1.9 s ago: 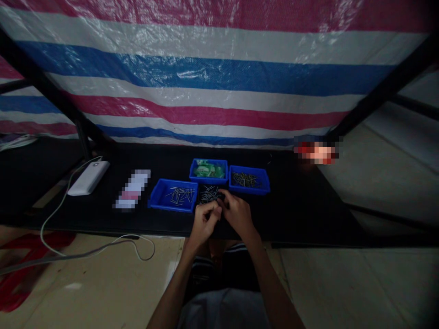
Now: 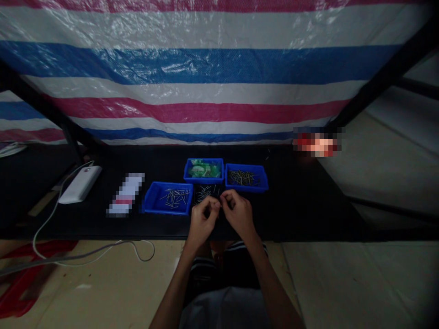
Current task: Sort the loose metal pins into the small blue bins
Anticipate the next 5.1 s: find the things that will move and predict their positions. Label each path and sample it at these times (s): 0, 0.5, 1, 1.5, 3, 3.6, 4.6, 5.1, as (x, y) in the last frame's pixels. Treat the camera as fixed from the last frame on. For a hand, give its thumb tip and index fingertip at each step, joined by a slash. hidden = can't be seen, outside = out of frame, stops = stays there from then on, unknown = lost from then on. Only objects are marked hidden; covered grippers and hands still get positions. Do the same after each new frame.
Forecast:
metal pin: hidden (225, 198) (222, 202) (225, 205) (225, 205) (225, 205) (183, 193) hidden
left hand: (220, 203)/(219, 212) (220, 203)/(220, 212) (222, 204)/(222, 202) (224, 205)/(224, 204) (223, 206)/(224, 207) (224, 207)/(224, 207) (216, 200)/(219, 192) (217, 202)/(222, 203)
right hand: (223, 199)/(221, 199) (227, 204)/(223, 201) (228, 204)/(225, 204) (227, 206)/(225, 206) (225, 207)/(222, 205) (225, 207)/(221, 204) (184, 194)/(183, 195) (182, 200)/(174, 195)

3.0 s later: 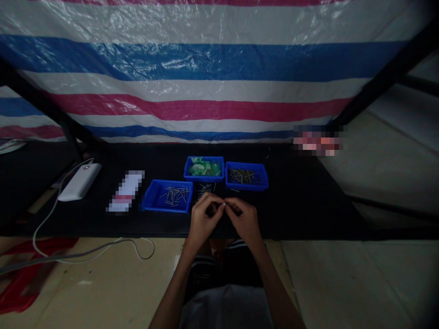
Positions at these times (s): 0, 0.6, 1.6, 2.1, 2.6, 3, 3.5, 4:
metal pin: (225, 203) (225, 203) (183, 190) hidden hidden hidden hidden hidden
metal pin: hidden hidden hidden hidden (181, 184) (219, 198) stops
left hand: (224, 204)/(225, 204) (224, 205)/(225, 205) (217, 198)/(219, 190) (217, 200)/(222, 201) (214, 198)/(216, 192) (219, 201)/(222, 198) stops
right hand: (225, 205)/(222, 203) (225, 205)/(221, 202) (184, 192)/(183, 193) (182, 198)/(174, 193) (183, 186)/(181, 187) (222, 199)/(221, 199) (223, 202)/(222, 200) (223, 202)/(220, 202)

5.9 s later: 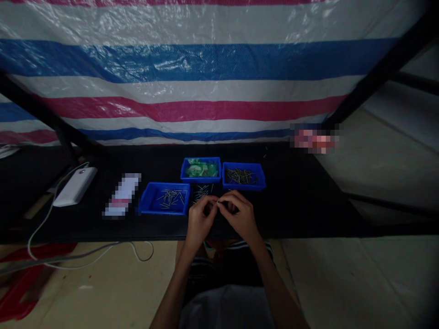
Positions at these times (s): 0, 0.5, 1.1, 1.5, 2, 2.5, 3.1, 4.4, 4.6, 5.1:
metal pin: (217, 202) (218, 202) (218, 202) (218, 202) (238, 182) hidden hidden hidden hidden hidden
metal pin: (233, 191) (233, 191) (233, 191) (233, 191) (233, 191) (233, 191) (226, 202) (219, 203) stops
right hand: (221, 204)/(219, 204) (221, 203)/(219, 203) (222, 203)/(220, 203) (222, 203)/(219, 204) (240, 183)/(241, 180) (237, 199)/(236, 193) (232, 202)/(232, 204) (222, 205)/(219, 204) stops

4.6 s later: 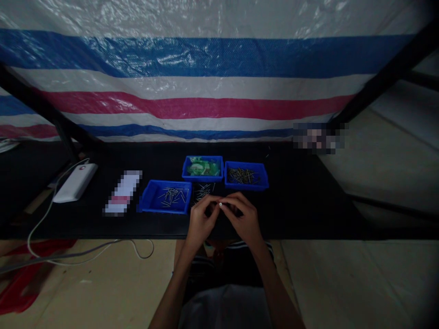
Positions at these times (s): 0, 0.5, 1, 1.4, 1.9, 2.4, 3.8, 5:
metal pin: (220, 203) (222, 202) (221, 202) (222, 202) (222, 203) (222, 202) (221, 203) (181, 191)
right hand: (223, 206)/(219, 202) (225, 205)/(220, 203) (225, 205)/(220, 203) (225, 204)/(220, 203) (225, 205)/(221, 202) (225, 205)/(222, 203) (225, 205)/(222, 203) (186, 193)/(182, 190)

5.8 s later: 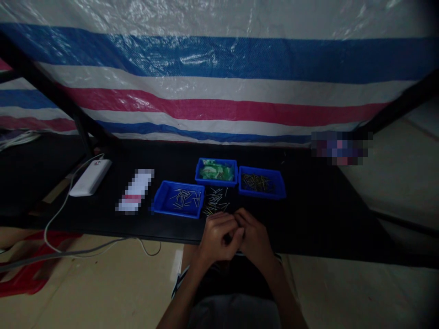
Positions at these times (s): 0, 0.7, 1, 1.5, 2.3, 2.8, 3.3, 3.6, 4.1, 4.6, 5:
left hand: (241, 229)/(233, 241) (228, 226)/(227, 241) (228, 225)/(227, 239) (229, 225)/(228, 240) (231, 229)/(233, 239) (228, 226)/(231, 236) (227, 224)/(228, 218) (233, 222)/(234, 218) (233, 217)/(233, 212) (234, 221)/(234, 217) (232, 221)/(232, 220)
right hand: (235, 227)/(229, 224) (230, 224)/(228, 222) (232, 223)/(229, 221) (233, 224)/(230, 223) (233, 223)/(232, 223) (235, 221)/(233, 220) (236, 222)/(234, 223) (238, 221)/(234, 219) (235, 215)/(230, 215) (236, 221)/(232, 221) (235, 223)/(229, 217)

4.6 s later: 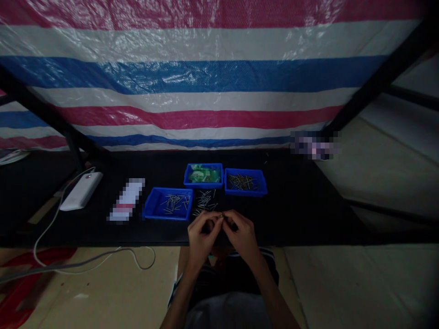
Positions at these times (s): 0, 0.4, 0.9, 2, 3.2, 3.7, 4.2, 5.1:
metal pin: (223, 217) (221, 218) (222, 217) (224, 215) (222, 213) (240, 184) hidden hidden
left hand: (220, 219)/(221, 216) (219, 220)/(219, 219) (221, 218)/(223, 218) (221, 218)/(224, 215) (220, 215)/(220, 212) (217, 212)/(222, 214) (215, 215)/(215, 227) (215, 211)/(212, 204)
right hand: (223, 219)/(219, 219) (222, 221)/(216, 216) (225, 219)/(218, 214) (225, 218)/(220, 214) (225, 216)/(221, 215) (242, 186)/(241, 195) (220, 216)/(220, 209) (225, 208)/(224, 211)

